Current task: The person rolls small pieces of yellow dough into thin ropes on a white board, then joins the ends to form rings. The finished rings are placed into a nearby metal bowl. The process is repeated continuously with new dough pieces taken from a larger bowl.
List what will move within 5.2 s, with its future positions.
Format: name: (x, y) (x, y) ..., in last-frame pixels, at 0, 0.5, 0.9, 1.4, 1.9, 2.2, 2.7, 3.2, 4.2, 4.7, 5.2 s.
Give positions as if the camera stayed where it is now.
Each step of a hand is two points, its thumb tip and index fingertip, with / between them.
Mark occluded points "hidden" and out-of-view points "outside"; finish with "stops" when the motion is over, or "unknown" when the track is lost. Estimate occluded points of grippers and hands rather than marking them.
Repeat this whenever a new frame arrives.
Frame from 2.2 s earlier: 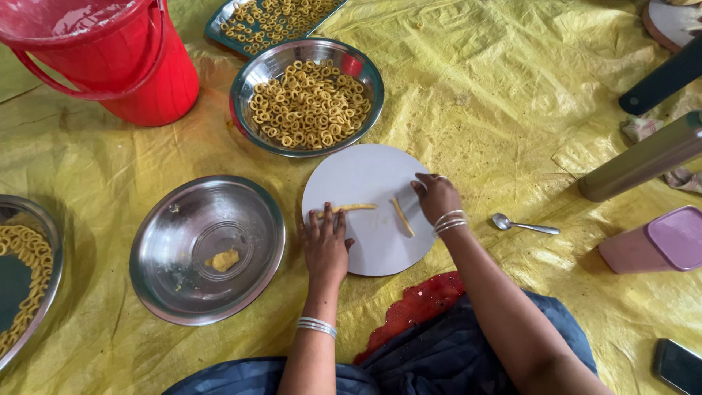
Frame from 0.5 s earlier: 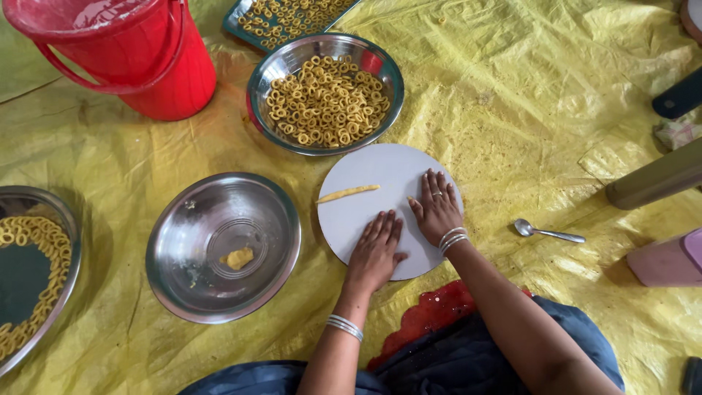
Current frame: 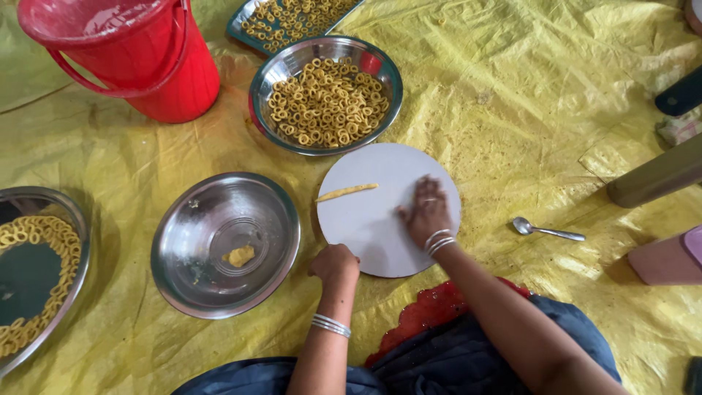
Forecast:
short yellow dough piece: (418, 204) (420, 201) hidden hidden hidden hidden hidden hidden hidden (379, 216) (378, 210)
left hand: (354, 260)/(337, 260) (370, 261)/(331, 216) (365, 267)/(319, 217) (362, 262)/(316, 215) (360, 266)/(317, 218) (362, 250)/(311, 210) (367, 257)/(315, 217) (362, 262)/(321, 217) (364, 261)/(320, 216) (360, 264)/(325, 214) (345, 233)/(348, 239)
right hand: (390, 210)/(416, 179) (387, 215)/(411, 183) (383, 221)/(407, 186) (374, 239)/(386, 198) (371, 238)/(384, 200) (368, 239)/(383, 198) (365, 244)/(376, 203) (379, 227)/(392, 190) (385, 221)/(400, 184) (390, 222)/(395, 211) (377, 218)/(371, 208)

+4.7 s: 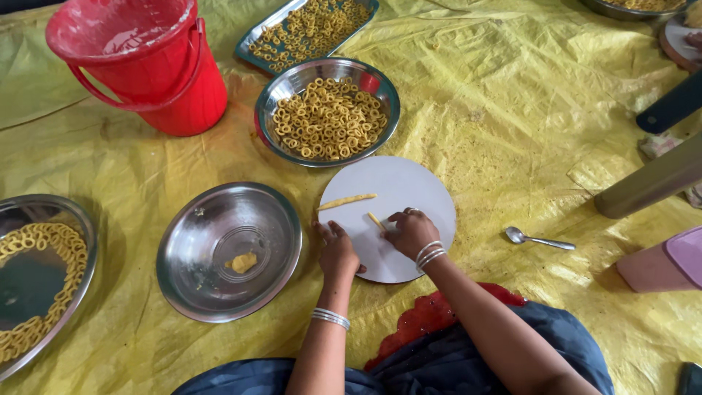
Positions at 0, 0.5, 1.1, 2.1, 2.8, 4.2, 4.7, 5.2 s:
short yellow dough piece: (380, 224) (378, 217) (361, 212) (368, 226) (368, 225) (373, 229) (376, 224) (378, 226)
left hand: (361, 271)/(327, 222) (347, 241)/(349, 246) (357, 219)/(358, 212) (339, 245)/(328, 230) (341, 250)/(317, 217) (333, 242)/(321, 220) (330, 238)/(323, 220) (336, 248)/(321, 217)
right hand: (390, 230)/(395, 219) (378, 226)/(372, 215) (380, 217)/(379, 211) (363, 253)/(379, 215) (365, 256)/(385, 215) (357, 265)/(371, 223) (364, 254)/(384, 211) (370, 254)/(399, 213)

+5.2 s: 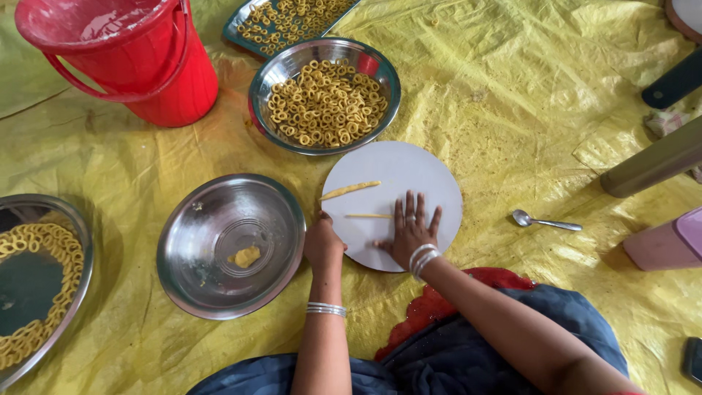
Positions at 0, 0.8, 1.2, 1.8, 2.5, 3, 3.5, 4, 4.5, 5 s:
left hand: (338, 240)/(321, 209) (330, 221)/(325, 213) (328, 223)/(325, 219) (336, 239)/(320, 209) (338, 240)/(322, 212) (336, 240)/(318, 212) (337, 242)/(322, 213) (369, 229)/(369, 228) (370, 216)/(371, 214) (373, 208)/(372, 202)
right hand: (373, 245)/(401, 201) (381, 244)/(408, 204) (362, 259)/(372, 215) (361, 258)/(370, 219) (355, 241)/(363, 201) (374, 217)/(395, 178) (373, 222)/(388, 186) (404, 228)/(403, 218) (394, 230)/(395, 221) (391, 213)/(388, 212)

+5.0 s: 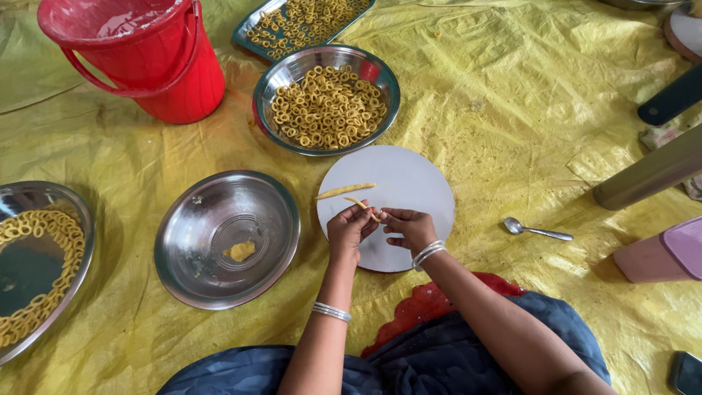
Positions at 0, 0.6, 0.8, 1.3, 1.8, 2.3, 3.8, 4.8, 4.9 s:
short yellow dough piece: (367, 208) (368, 220) (371, 222) (373, 225) (376, 235) (378, 238) (374, 217) (381, 231) (380, 233)
left hand: (368, 210)/(367, 204) (366, 212)/(370, 219) (368, 213)/(369, 220) (370, 218)/(370, 219) (373, 231)/(365, 215) (374, 236)/(368, 219) (365, 210)/(367, 209) (376, 226)/(375, 215) (376, 226)/(373, 216)
right hand: (384, 214)/(383, 214) (377, 223)/(373, 216) (375, 226)/(375, 219) (378, 227)/(378, 221) (381, 224)/(379, 218) (384, 229)/(379, 225) (378, 217)/(377, 211) (385, 227)/(380, 220) (385, 230)/(382, 223)

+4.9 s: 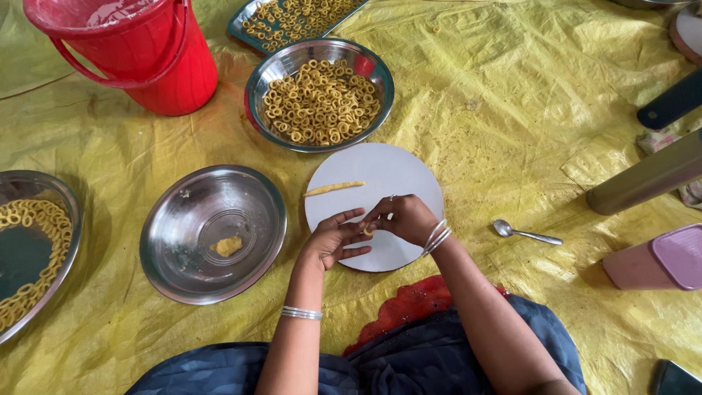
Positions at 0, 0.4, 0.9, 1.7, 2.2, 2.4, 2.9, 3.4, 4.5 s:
long yellow dough rope: (333, 188) (333, 188) (333, 188) (361, 213) (369, 189) (369, 214) (367, 186) (370, 194) (364, 218)
left hand: (363, 224)/(363, 213) (366, 229)/(362, 215) (354, 221)/(355, 216) (375, 218)/(372, 210) (406, 179)/(396, 140) (395, 254)/(397, 207) (413, 171)/(395, 135) (419, 194)/(413, 157) (416, 244)/(408, 198)
right hand: (372, 228)/(369, 221) (379, 214)/(373, 199) (392, 192)/(391, 181) (402, 182)/(398, 174) (410, 180)/(406, 171) (412, 178)/(407, 170) (416, 173)/(412, 164) (430, 207)/(437, 180) (428, 203)/(446, 163)

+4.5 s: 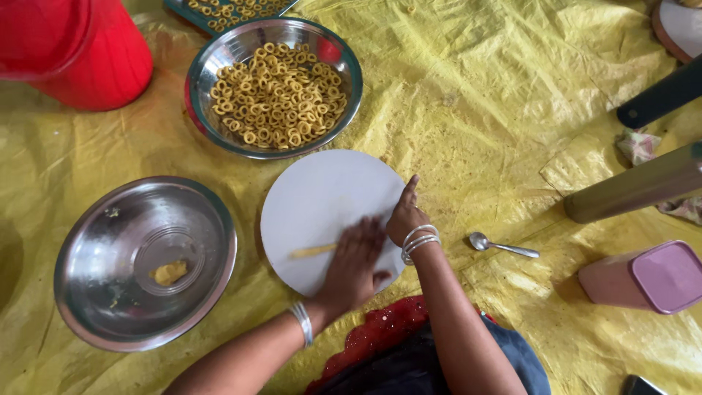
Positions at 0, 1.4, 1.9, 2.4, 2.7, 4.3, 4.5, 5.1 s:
long yellow dough rope: (332, 248) (342, 219) (333, 209) (363, 253) (348, 220) (238, 273) stops
left hand: (391, 274)/(381, 224) (370, 225)/(350, 183) (337, 181)/(311, 137) (375, 284)/(363, 238) (354, 221)/(337, 182) (41, 375)/(84, 324) (49, 369)/(69, 330) (259, 252)/(262, 252)
right hand: (403, 223)/(423, 178) (403, 224)/(426, 180) (402, 225)/(420, 181) (402, 223)/(422, 179) (402, 223)/(420, 179) outside (668, 256)/(669, 263) (417, 314)/(436, 326)

